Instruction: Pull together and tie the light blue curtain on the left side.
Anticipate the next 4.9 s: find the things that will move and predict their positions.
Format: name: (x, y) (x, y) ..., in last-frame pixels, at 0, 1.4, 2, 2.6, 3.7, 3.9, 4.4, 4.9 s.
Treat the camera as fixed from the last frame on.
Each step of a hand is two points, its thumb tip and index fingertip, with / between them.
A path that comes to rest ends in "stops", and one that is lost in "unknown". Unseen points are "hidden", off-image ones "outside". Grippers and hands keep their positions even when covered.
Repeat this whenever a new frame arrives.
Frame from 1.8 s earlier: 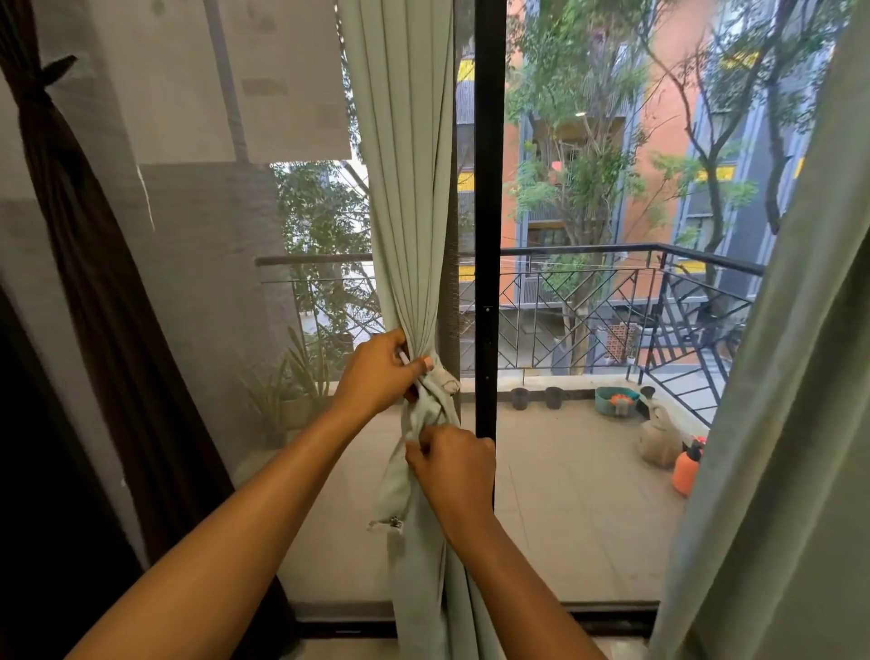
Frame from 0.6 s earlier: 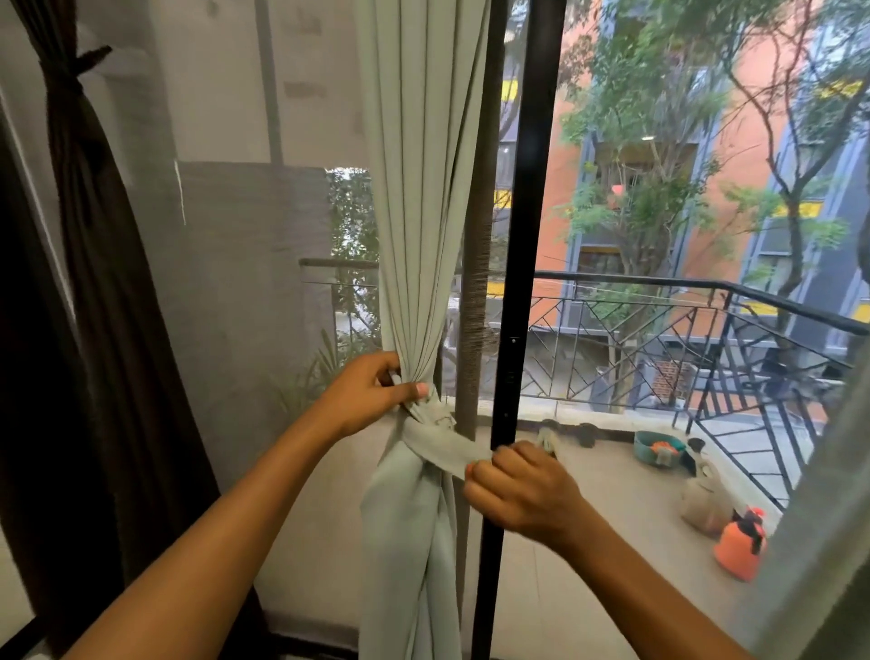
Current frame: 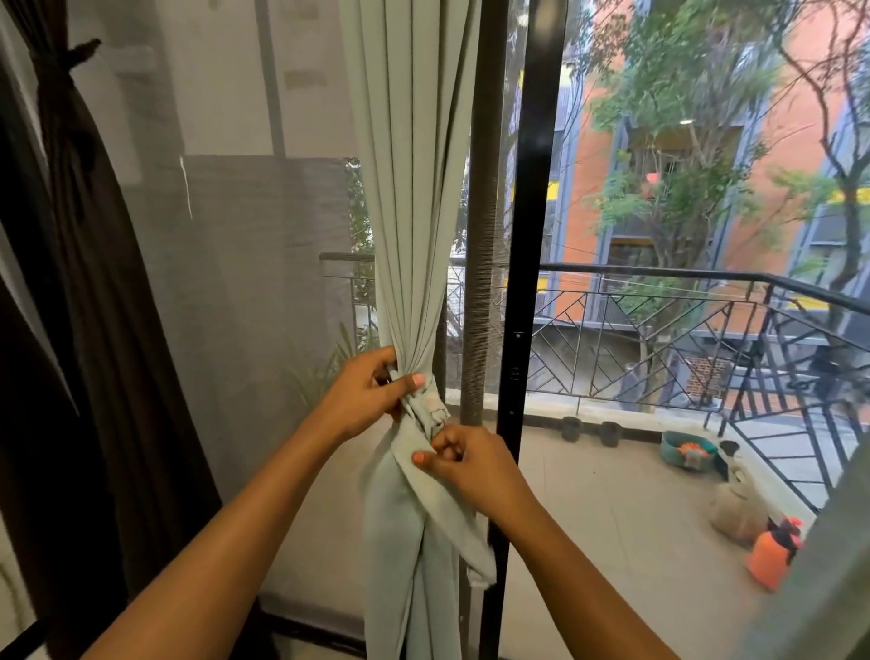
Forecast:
light blue curtain: (413, 327) (414, 309) (412, 323) (398, 323) (399, 309) (409, 306) (359, 322) (380, 322)
light blue fabric tieback: (432, 456) (421, 377) (416, 374) (396, 379) (361, 375) (360, 378) (361, 390) (391, 402)
left hand: (424, 377)/(418, 372) (425, 420)/(421, 408) (407, 422)/(392, 380) (406, 422)/(399, 390) (317, 371)/(304, 362) (306, 386)/(295, 380) (358, 383)/(365, 364) (370, 403)/(381, 398)
right hand: (411, 454)/(427, 458) (403, 359)/(417, 354) (438, 369)/(443, 368) (409, 377)/(399, 355) (384, 340)/(423, 328) (398, 335)/(432, 313) (406, 357)/(397, 361) (402, 404)/(396, 401)

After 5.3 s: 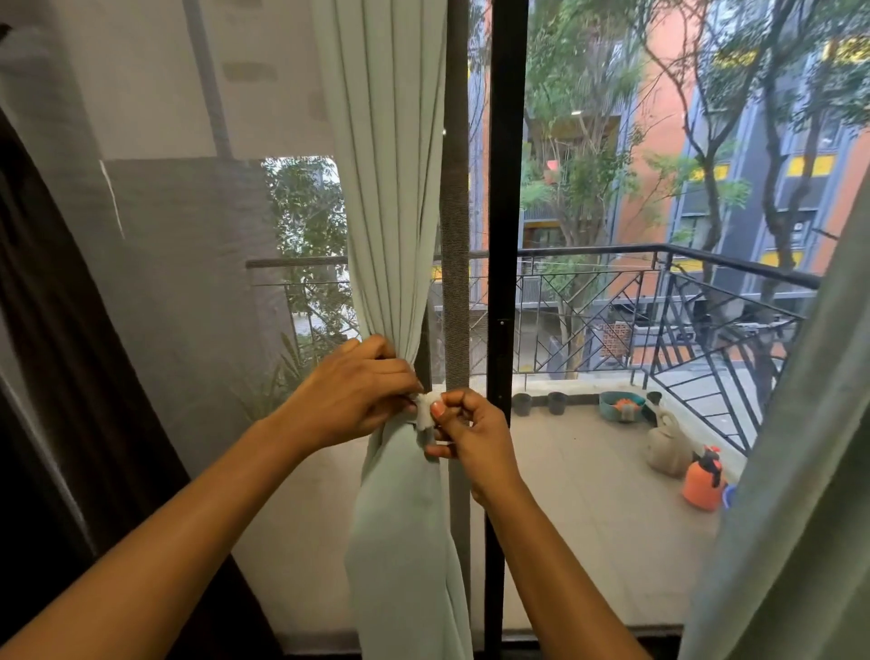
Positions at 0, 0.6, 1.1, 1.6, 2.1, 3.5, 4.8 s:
light blue curtain: (391, 320) (382, 316) (397, 317) (392, 323) (403, 326) (411, 329) (424, 347)
light blue fabric tieback: (427, 411) (412, 396) (408, 392) (406, 392) (417, 393) (422, 385) (434, 386)
left hand: (411, 402)/(416, 395) (416, 396)/(405, 388) (426, 400)/(418, 343) (413, 400)/(409, 373) (422, 401)/(422, 394) (419, 390)/(403, 349) (430, 405)/(410, 370)
right hand: (435, 403)/(432, 404) (423, 395)/(418, 391) (431, 406)/(422, 397) (423, 404)/(418, 397) (430, 399)/(427, 401) (428, 408)/(430, 399) (421, 468)/(444, 414)

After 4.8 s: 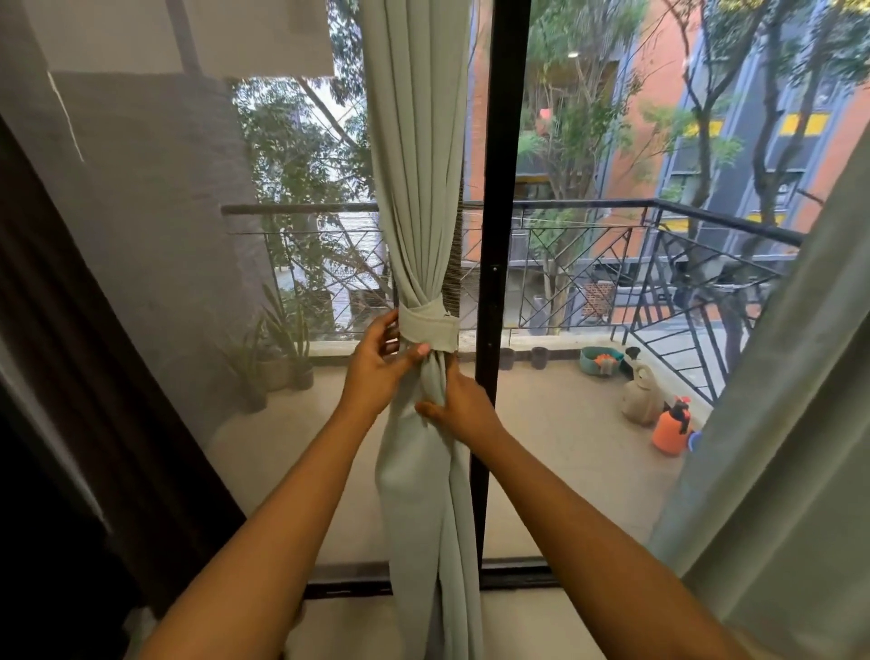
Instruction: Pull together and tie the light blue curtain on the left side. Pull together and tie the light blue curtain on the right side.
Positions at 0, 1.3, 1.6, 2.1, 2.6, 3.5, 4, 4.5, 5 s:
light blue curtain: (421, 279) outside stops
light blue curtain: (788, 435) outside outside outside outside outside outside outside outside
left hand: (424, 345)/(403, 310) outside outside outside outside outside outside outside outside
right hand: (414, 406)/(437, 355) outside outside outside outside outside outside outside outside

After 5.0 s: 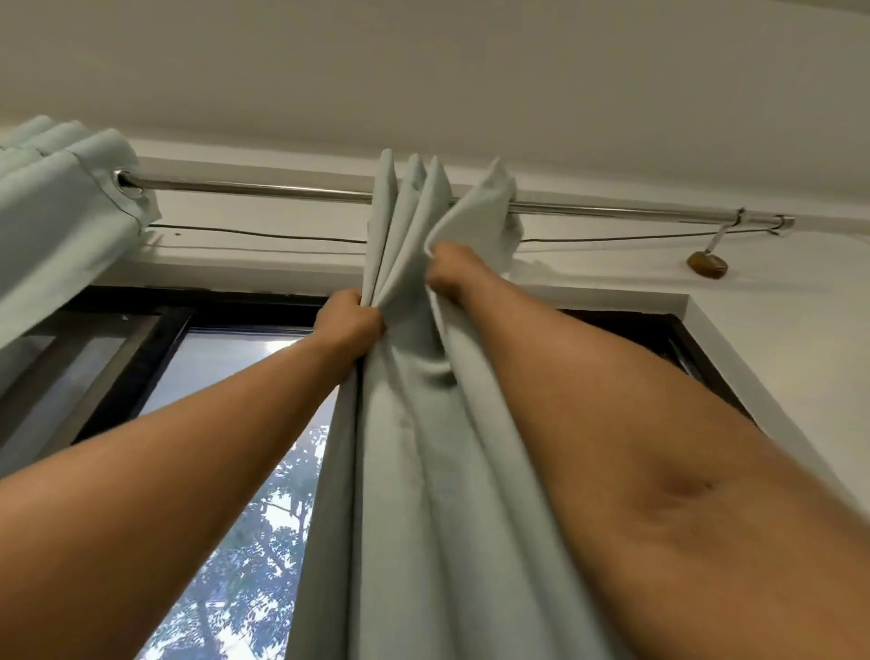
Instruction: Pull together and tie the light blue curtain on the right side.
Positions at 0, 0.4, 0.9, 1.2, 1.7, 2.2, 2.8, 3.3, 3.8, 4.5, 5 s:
light blue curtain: (435, 408) (392, 413) (577, 420) (498, 410) (459, 510) outside outside outside outside hidden hidden
left hand: (382, 327)/(383, 316) (373, 328)/(372, 307) (553, 289)/(566, 272) (497, 262)/(471, 274) (435, 413)/(416, 426) unknown
right hand: (431, 272)/(433, 259) (414, 316)/(416, 298) (567, 307)/(547, 307) (544, 283)/(510, 292) (514, 443)/(447, 459) outside outside outside unknown

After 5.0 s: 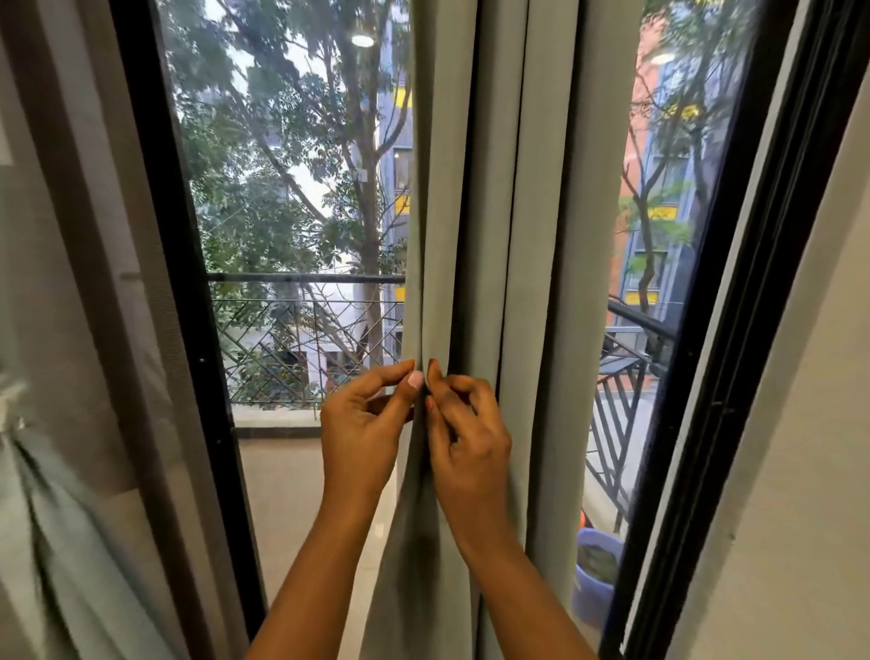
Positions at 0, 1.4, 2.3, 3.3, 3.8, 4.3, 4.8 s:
light blue curtain: (496, 327) (510, 354) (503, 365) (651, 378) (598, 369) (532, 359) (574, 369)
left hand: (419, 376)/(418, 361) (444, 398)/(443, 380) (430, 387)/(422, 368) (607, 421)/(605, 407) (538, 398)/(528, 387) (488, 398)/(471, 371) (543, 421)/(551, 409)
right hand: (432, 397)/(429, 361) (456, 415)/(459, 390) (527, 362)/(540, 348) (623, 452)/(617, 418) (634, 435)/(637, 410) (582, 395)/(585, 381) (577, 448)/(576, 410)

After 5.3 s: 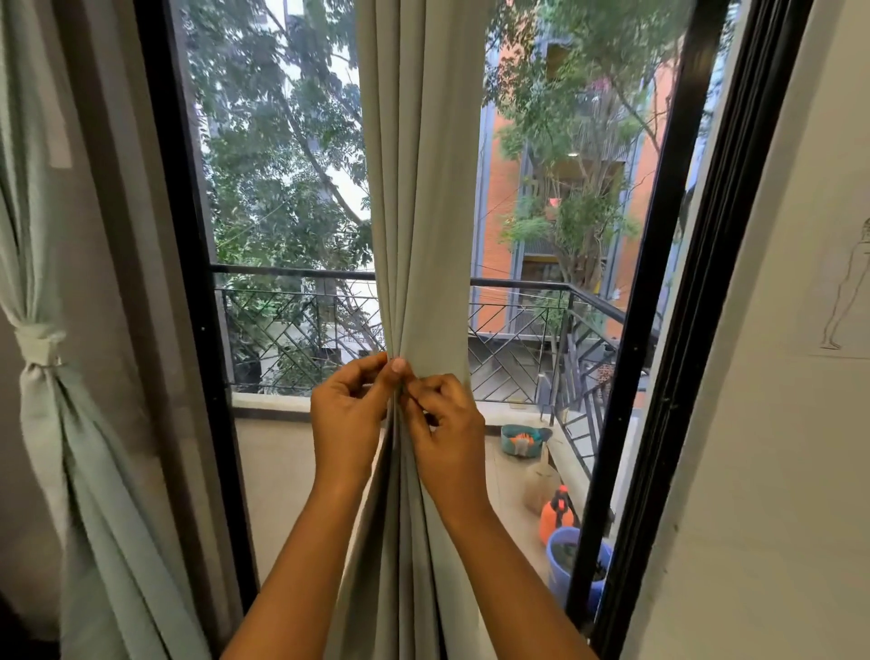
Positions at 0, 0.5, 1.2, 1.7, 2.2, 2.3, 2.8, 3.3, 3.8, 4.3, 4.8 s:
light blue curtain: (421, 327) (395, 323) (392, 306) (398, 322) (380, 325) (378, 323) (389, 326) (396, 348) (400, 351) (423, 335) (426, 339)
left hand: (401, 361)/(397, 353) (355, 358)/(352, 345) (369, 357)/(366, 343) (386, 363)/(381, 354) (362, 356)/(359, 345) (361, 354)/(360, 347) (375, 365)/(371, 348) (388, 420)/(384, 404) (382, 462)/(398, 433) (401, 377)/(391, 350) (384, 381)/(378, 379)
right hand: (406, 391)/(401, 368) (443, 356)/(467, 328) (403, 364)/(409, 343) (391, 383)/(397, 365) (366, 396)/(369, 366) (365, 401)/(369, 370) (392, 367)/(387, 345) (398, 413)/(395, 392) (382, 403)/(397, 403) (428, 405)/(439, 412) (449, 401)/(458, 406)

